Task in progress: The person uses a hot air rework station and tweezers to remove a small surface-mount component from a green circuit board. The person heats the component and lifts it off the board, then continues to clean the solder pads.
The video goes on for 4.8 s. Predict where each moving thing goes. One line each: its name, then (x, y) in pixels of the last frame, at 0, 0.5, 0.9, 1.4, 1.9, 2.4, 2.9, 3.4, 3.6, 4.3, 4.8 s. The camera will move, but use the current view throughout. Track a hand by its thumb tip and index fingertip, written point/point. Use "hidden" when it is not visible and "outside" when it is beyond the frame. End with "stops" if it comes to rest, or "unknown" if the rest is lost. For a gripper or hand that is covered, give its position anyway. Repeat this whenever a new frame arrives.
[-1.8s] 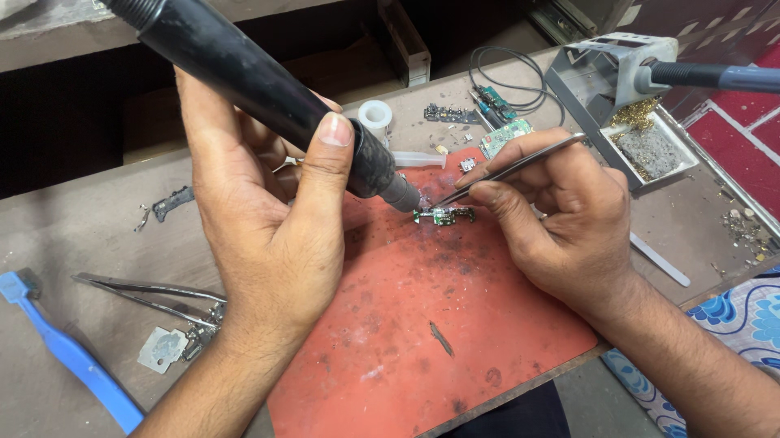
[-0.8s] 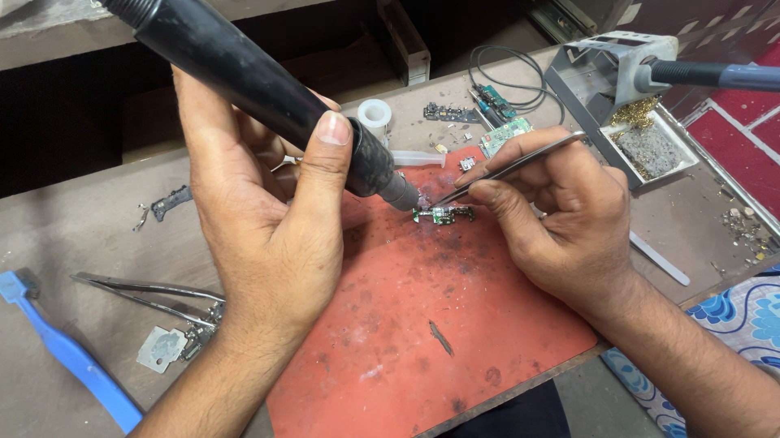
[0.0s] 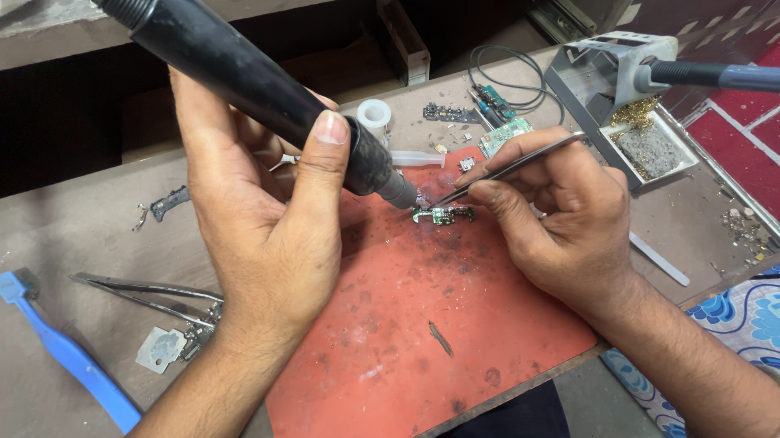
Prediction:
black hot air gun: (263, 90) (272, 92) (275, 94) (269, 96) (272, 100) stops
left hand: (336, 117)/(215, 22) (340, 120)/(227, 25) (340, 120)/(225, 24) (339, 118)/(212, 18) (335, 116)/(216, 37) (337, 117)/(224, 40) (338, 118)/(219, 31) (338, 120)/(213, 31) stops

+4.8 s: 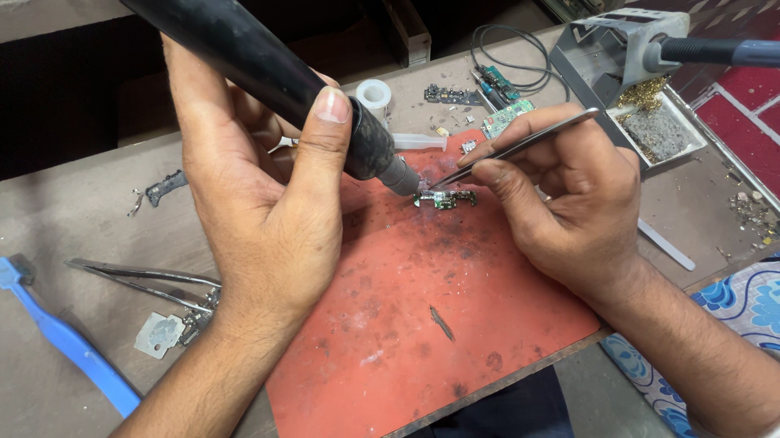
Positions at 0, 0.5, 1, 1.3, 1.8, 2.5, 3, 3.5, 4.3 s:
black hot air gun: (268, 75) (270, 75) (271, 75) (270, 75) (267, 75) (264, 72) (271, 76) (255, 72) (231, 65)
metal tweezers: (514, 147) (512, 148) (513, 148) (513, 147) (519, 144) (570, 112) (573, 108) (573, 109) (578, 97)
left hand: (336, 95)/outside (338, 94)/outside (338, 95)/outside (337, 95)/outside (336, 92)/outside (335, 88)/(214, 0) (341, 102)/(230, 11) (341, 90)/outside (302, 104)/(153, 24)
right hand: (488, 162)/(505, 140) (489, 164)/(505, 141) (488, 163)/(505, 141) (489, 162)/(505, 141) (492, 159)/(509, 133) (542, 120)/(568, 100) (545, 115)/(573, 94) (545, 117)/(573, 95) (558, 107)/(586, 60)

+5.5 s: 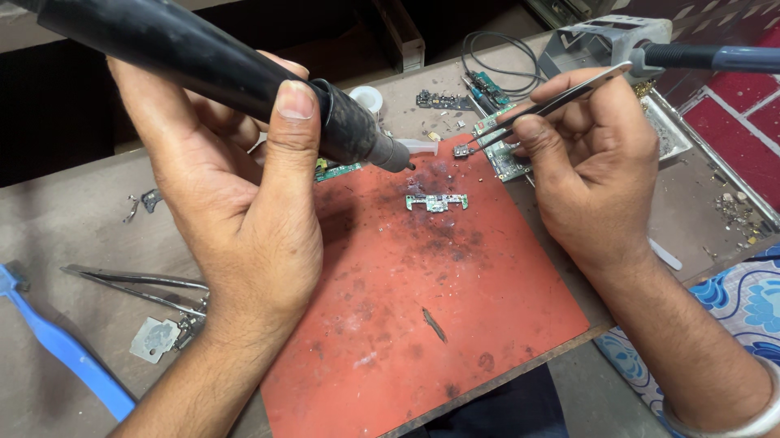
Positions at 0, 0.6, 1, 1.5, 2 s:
black hot air gun: (225, 73) (232, 73) (231, 73) (241, 74) (261, 88)
metal tweezers: (548, 106) (556, 106) (553, 108) (556, 110) (522, 147)
small silver USB connector: (462, 152) (468, 156) (466, 156) (459, 155) (422, 195)
left hand: (297, 105)/(170, 30) (301, 101)/(174, 29) (303, 101)/(176, 27) (303, 103)/(172, 12) (306, 99)/outside
right hand: (524, 116)/(542, 99) (532, 116)/(555, 92) (529, 124)/(549, 97) (524, 120)/(548, 99) (498, 161)/(515, 136)

